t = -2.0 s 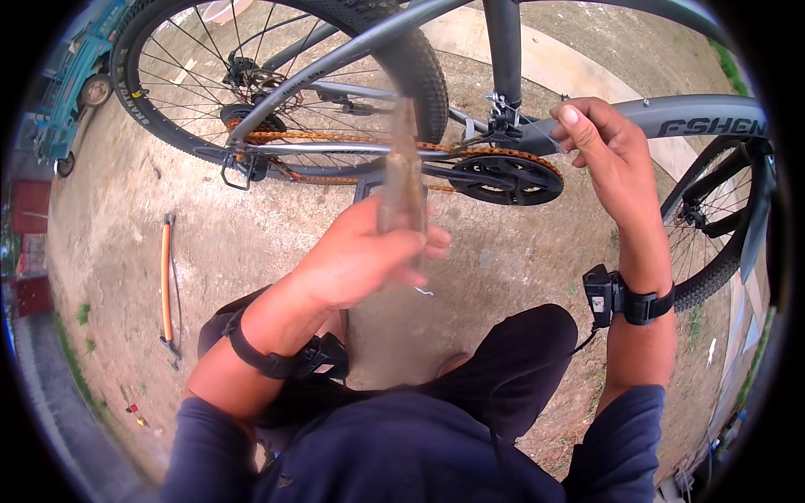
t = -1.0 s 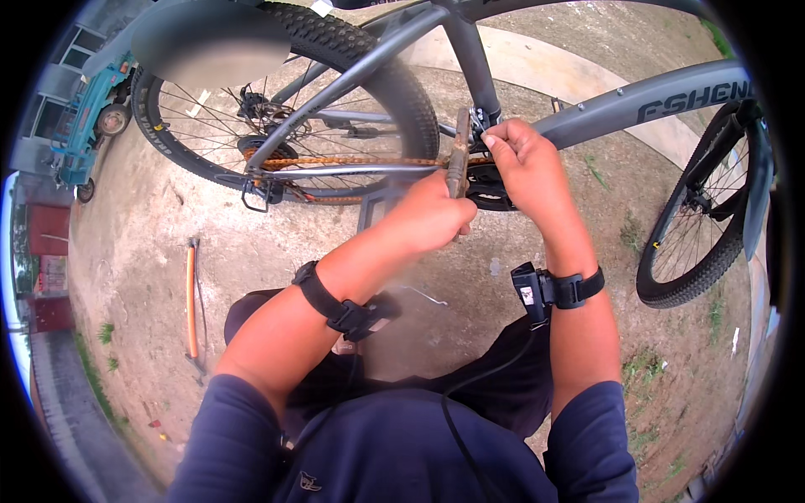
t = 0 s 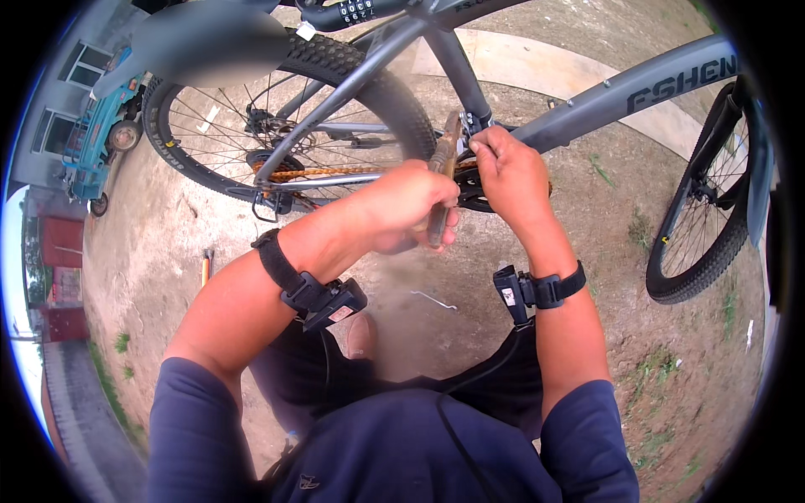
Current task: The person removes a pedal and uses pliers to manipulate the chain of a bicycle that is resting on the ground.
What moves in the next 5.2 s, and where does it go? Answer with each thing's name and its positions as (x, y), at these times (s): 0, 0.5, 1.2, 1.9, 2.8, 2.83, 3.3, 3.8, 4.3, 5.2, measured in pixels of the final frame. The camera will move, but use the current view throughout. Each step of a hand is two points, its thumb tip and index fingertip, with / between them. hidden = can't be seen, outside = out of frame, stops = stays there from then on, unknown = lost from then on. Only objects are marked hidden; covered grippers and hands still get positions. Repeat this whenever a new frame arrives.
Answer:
left hand: (460, 194)/(461, 202) (457, 194)/(457, 201) (461, 209)/(463, 203) (447, 191)/(455, 190) (464, 208)/(468, 199) (462, 208)/(467, 201) (450, 199)/(455, 205) (443, 196)/(448, 202) (468, 212)/(469, 193) (472, 210)/(476, 193)

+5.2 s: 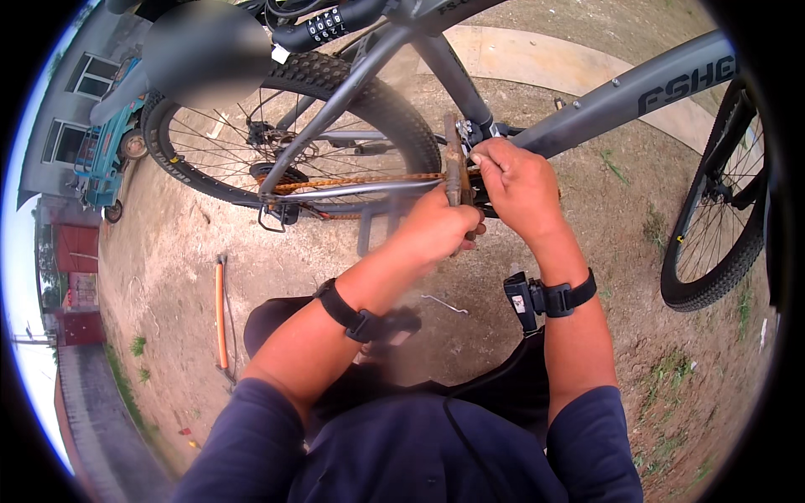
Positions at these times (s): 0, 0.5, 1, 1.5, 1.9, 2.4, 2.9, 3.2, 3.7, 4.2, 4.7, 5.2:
rusty metal pliers: (455, 171) (452, 163) (445, 161) (439, 148) (432, 126) (442, 145) (445, 164) (439, 147) (432, 141) (437, 151) (438, 156) (415, 105)
left hand: (477, 217)/(482, 198) (486, 224)/(486, 215) (484, 229)/(485, 236) (476, 228)/(474, 237) (470, 211)/(466, 222) (473, 231)/(471, 241) (470, 242)/(465, 238) (459, 233)/(458, 242) (461, 226)/(464, 235) (462, 233)/(461, 243) (457, 238)/(456, 244) (448, 190)/(445, 213)
right hand: (485, 157)/(482, 156) (489, 165)/(487, 162) (492, 177)/(493, 175) (493, 185)/(488, 183) (487, 185)/(487, 183) (486, 190)/(485, 187) stops

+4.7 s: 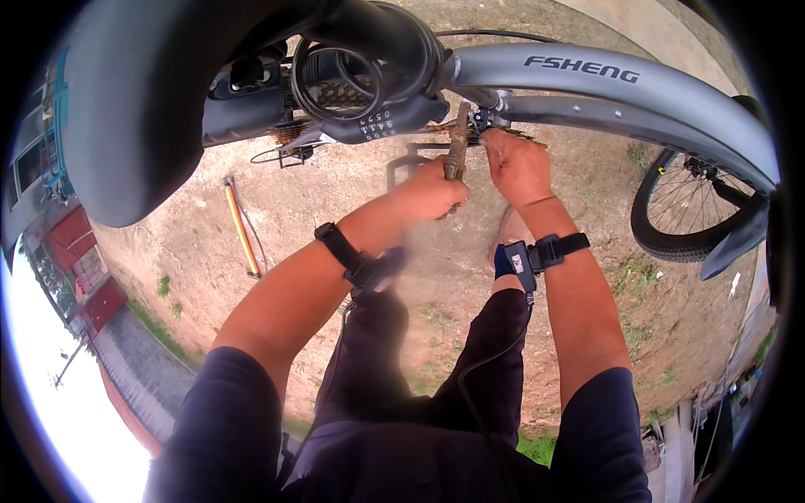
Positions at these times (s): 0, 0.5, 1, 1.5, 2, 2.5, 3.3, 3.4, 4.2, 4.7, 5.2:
rusty metal pliers: (455, 151) (447, 150) (454, 149) (434, 150) (455, 237) (473, 191) (473, 191) (473, 191) hidden hidden hidden
left hand: (465, 189)/(462, 186) (461, 171)/(458, 184) (468, 186)/(465, 181) (441, 185)/(439, 186) (459, 260)/(442, 243) (457, 116)/(460, 113) (476, 129)/(477, 134) (476, 128)/(477, 134) (460, 128)/(465, 141) (447, 151)/(451, 142) (444, 161)/(449, 157)
right hand: (488, 147)/(485, 138) (487, 146)/(485, 140) (488, 147)/(484, 140) (486, 148)/(482, 139) (485, 151)/(484, 149) (480, 149)/(478, 149) (471, 157)/(472, 157) (470, 159)/(472, 160) (466, 141)/(458, 146) (453, 129)/(442, 123) (452, 139)/(446, 137)

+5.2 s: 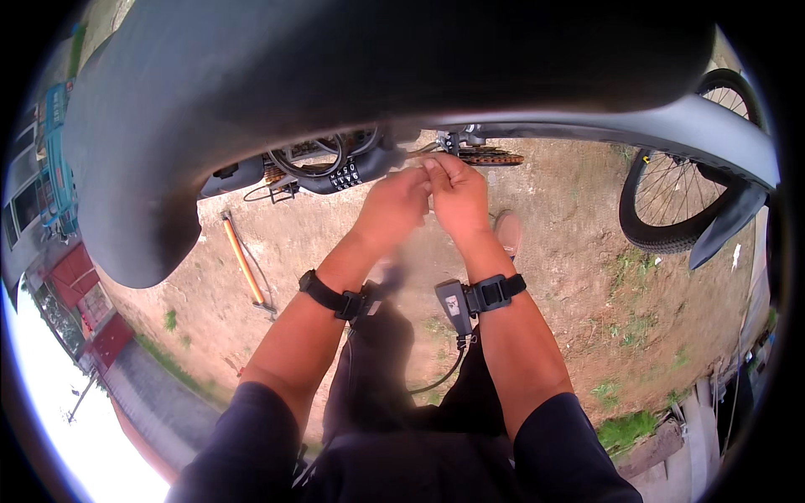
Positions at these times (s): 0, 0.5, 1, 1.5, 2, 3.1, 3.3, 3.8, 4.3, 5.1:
left hand: (424, 186)/(429, 181) (434, 141)/(445, 141) (432, 138)/(450, 156) (434, 136)/(442, 138) (435, 134)/(444, 144) (434, 133)/(448, 129) (436, 139)/(444, 132) (434, 136)/(439, 136) (434, 136)/(442, 139) (433, 132)/(445, 142)
right hand: (430, 164)/(424, 162) (446, 181)/(444, 174) (437, 169)/(426, 179) (438, 170)/(429, 180) (432, 170)/(423, 177) (452, 173)/(443, 184) (451, 174)/(442, 183) (443, 175)/(434, 179) (458, 166)/(443, 172) (462, 169)/(447, 172)

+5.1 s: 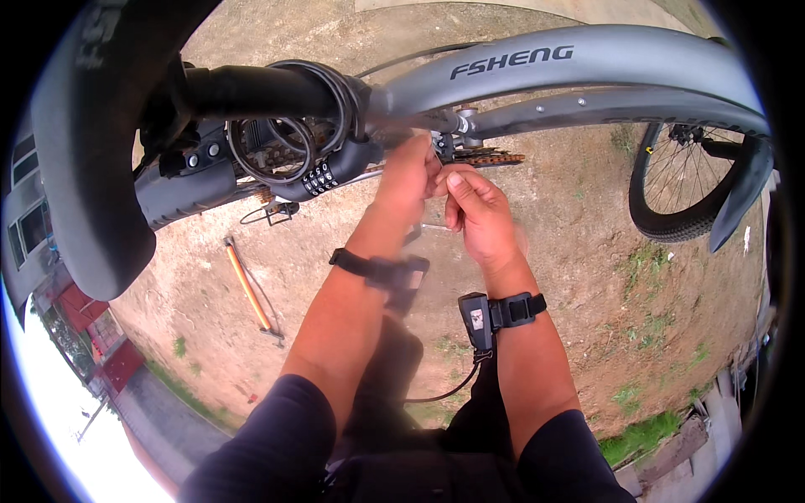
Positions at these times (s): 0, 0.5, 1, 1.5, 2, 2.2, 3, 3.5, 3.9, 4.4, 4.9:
left hand: (423, 139)/(437, 149) (419, 134)/(425, 153) (420, 135)/(429, 148) (422, 137)/(431, 151) (421, 138)/(430, 149) (422, 135)/(429, 149) (420, 133)/(429, 151) (407, 144)/(422, 163) (424, 140)/(429, 138) (424, 144)/(428, 140) (429, 141)/(440, 143)

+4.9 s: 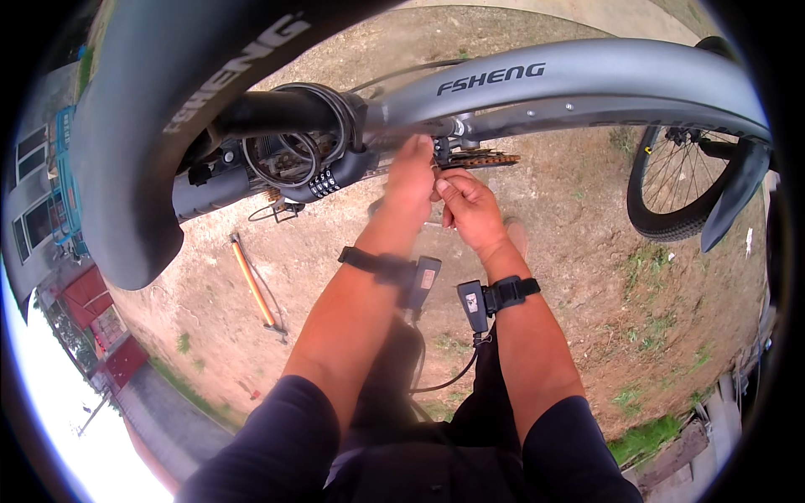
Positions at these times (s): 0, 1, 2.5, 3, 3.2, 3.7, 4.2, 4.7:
left hand: (427, 139)/(438, 141) (423, 138)/(436, 139) (427, 141)/(433, 150) (425, 137)/(431, 147) stops

